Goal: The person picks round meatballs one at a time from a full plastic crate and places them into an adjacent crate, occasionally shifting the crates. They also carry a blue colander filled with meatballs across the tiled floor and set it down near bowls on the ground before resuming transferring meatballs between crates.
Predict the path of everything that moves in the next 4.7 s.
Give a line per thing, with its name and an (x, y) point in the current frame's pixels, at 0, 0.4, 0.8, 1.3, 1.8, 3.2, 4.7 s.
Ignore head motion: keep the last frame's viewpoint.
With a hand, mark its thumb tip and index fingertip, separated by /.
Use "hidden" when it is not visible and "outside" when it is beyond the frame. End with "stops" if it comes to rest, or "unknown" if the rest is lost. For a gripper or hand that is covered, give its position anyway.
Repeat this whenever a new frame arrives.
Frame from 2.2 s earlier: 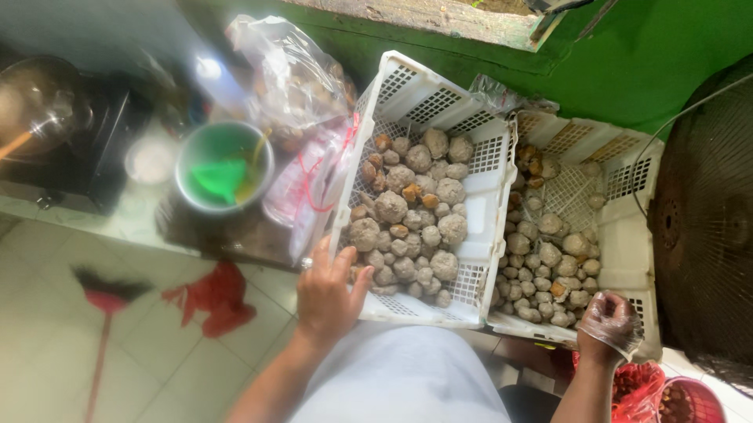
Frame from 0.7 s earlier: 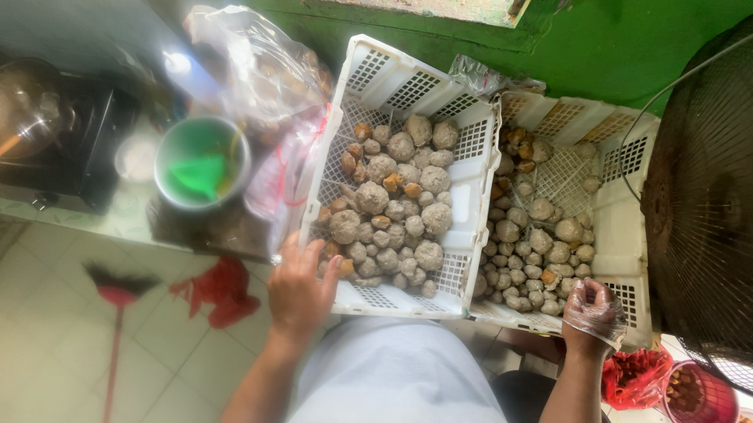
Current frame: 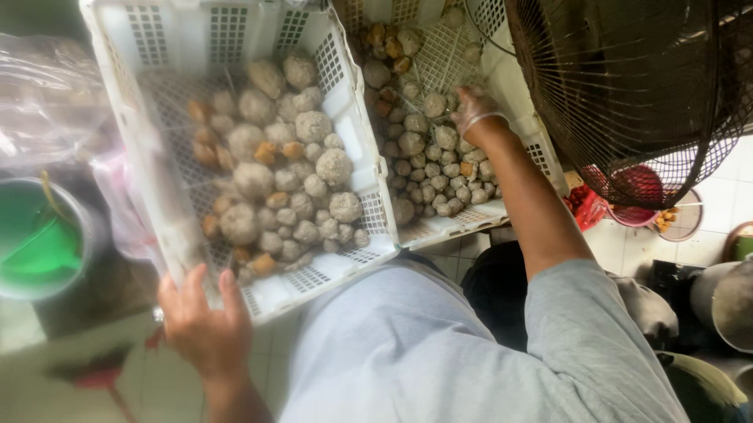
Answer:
right hand: (452, 114)/(452, 84) (456, 124)/(436, 113) (465, 120)/(456, 114) (449, 126)/(443, 121) (436, 63)/(445, 49) (422, 74)/(427, 48) (430, 88)/(420, 62)

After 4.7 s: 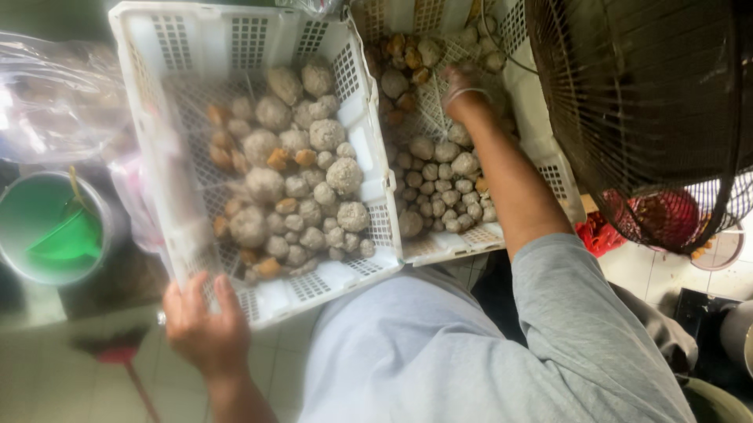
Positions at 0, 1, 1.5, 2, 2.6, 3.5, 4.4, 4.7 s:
right hand: (452, 99)/(444, 72) (386, 162)/(387, 149) (464, 57)/(486, 35) (438, 68)/(449, 50) (442, 172)/(439, 169) (398, 137)/(399, 127) (430, 114)/(432, 111) (421, 189)/(411, 183)

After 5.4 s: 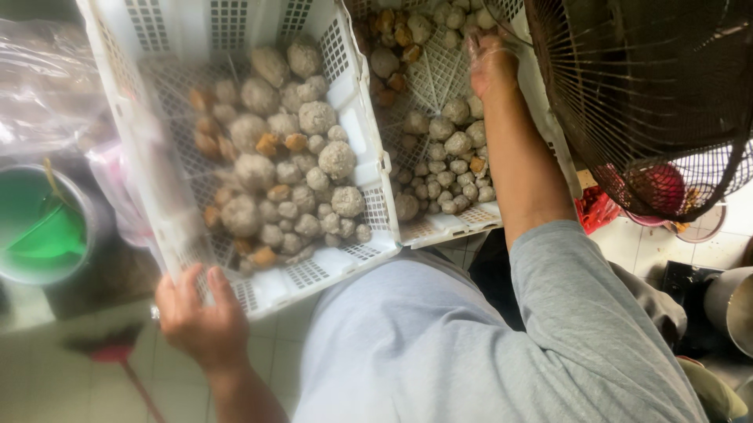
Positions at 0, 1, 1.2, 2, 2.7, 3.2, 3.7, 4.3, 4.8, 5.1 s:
right hand: (475, 21)/(479, 6) (489, 173)/(474, 164) (478, 183)/(468, 175) (488, 168)/(463, 160) (462, 59)/(477, 45) (458, 71)/(476, 60) (483, 152)/(484, 133) (470, 172)/(465, 168) (439, 165)/(435, 157) (418, 150)/(421, 138)

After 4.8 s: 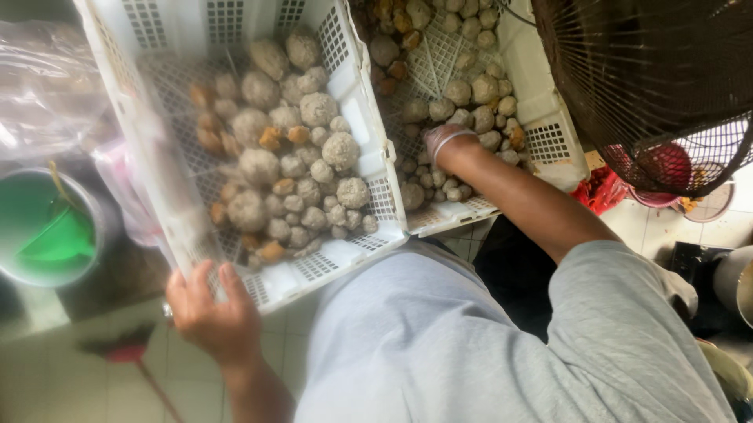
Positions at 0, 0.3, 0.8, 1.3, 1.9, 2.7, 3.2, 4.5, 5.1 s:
left hand: (227, 267)/(211, 266) (223, 268)/(204, 264) (218, 273)/(204, 273) (219, 274)/(206, 274) (218, 275)/(204, 272) (222, 273)/(207, 269) (224, 269)/(209, 266) (254, 273)/(234, 273) (280, 253)/(255, 245)
right hand: (443, 152)/(438, 145) (420, 138)/(423, 125) (452, 41)/(459, 5) (464, 58)/(470, 49) outside (470, 36)/(481, 20) (452, 30)/(457, 15) (526, 165)/(528, 158) (489, 106)/(493, 104)

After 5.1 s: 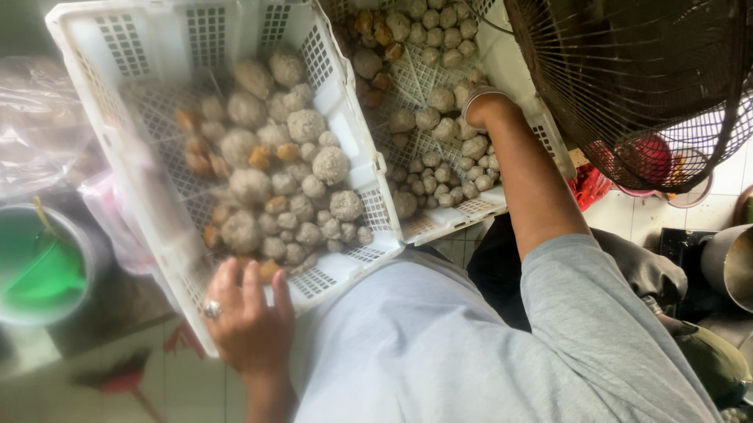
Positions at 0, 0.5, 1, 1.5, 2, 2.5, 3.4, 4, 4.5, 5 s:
left hand: (277, 271)/(251, 265) (275, 270)/(249, 267) (265, 271)/(243, 271) (265, 274)/(245, 274) (267, 273)/(247, 272) (268, 273)/(247, 272) (289, 273)/(266, 267) (283, 269)/(258, 263) (269, 271)/(248, 271) (272, 269)/(248, 268)
right hand: (472, 110)/(475, 108) (468, 115)/(473, 87) (457, 14)/outside (417, 68)/(414, 62) (459, 61)/(455, 30) (445, 65)/(444, 54) (501, 161)/(507, 159) (448, 100)/(455, 70) (483, 131)/(488, 130) (454, 119)/(448, 114)

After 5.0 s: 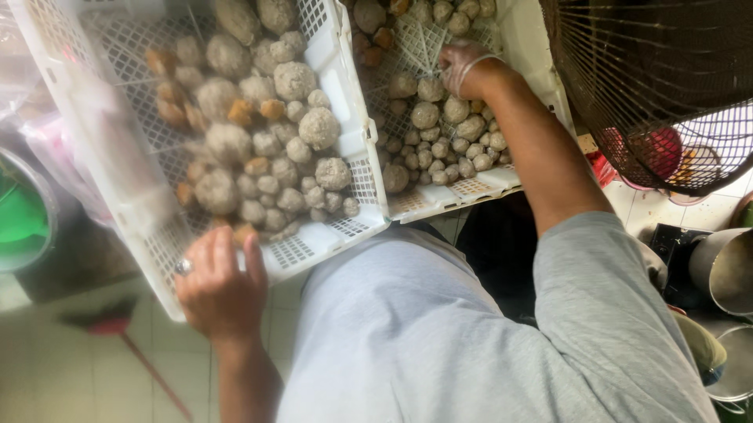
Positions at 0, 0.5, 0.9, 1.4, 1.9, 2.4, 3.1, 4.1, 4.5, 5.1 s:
right hand: (463, 88)/(457, 82) (446, 142)/(443, 142) (437, 151)/(420, 141) (451, 30)/(451, 13) (437, 14)/outside (437, 9)/outside (469, 171)/(473, 152) (408, 32)/(414, 22) (458, 9)/outside (485, 42)/(490, 10)

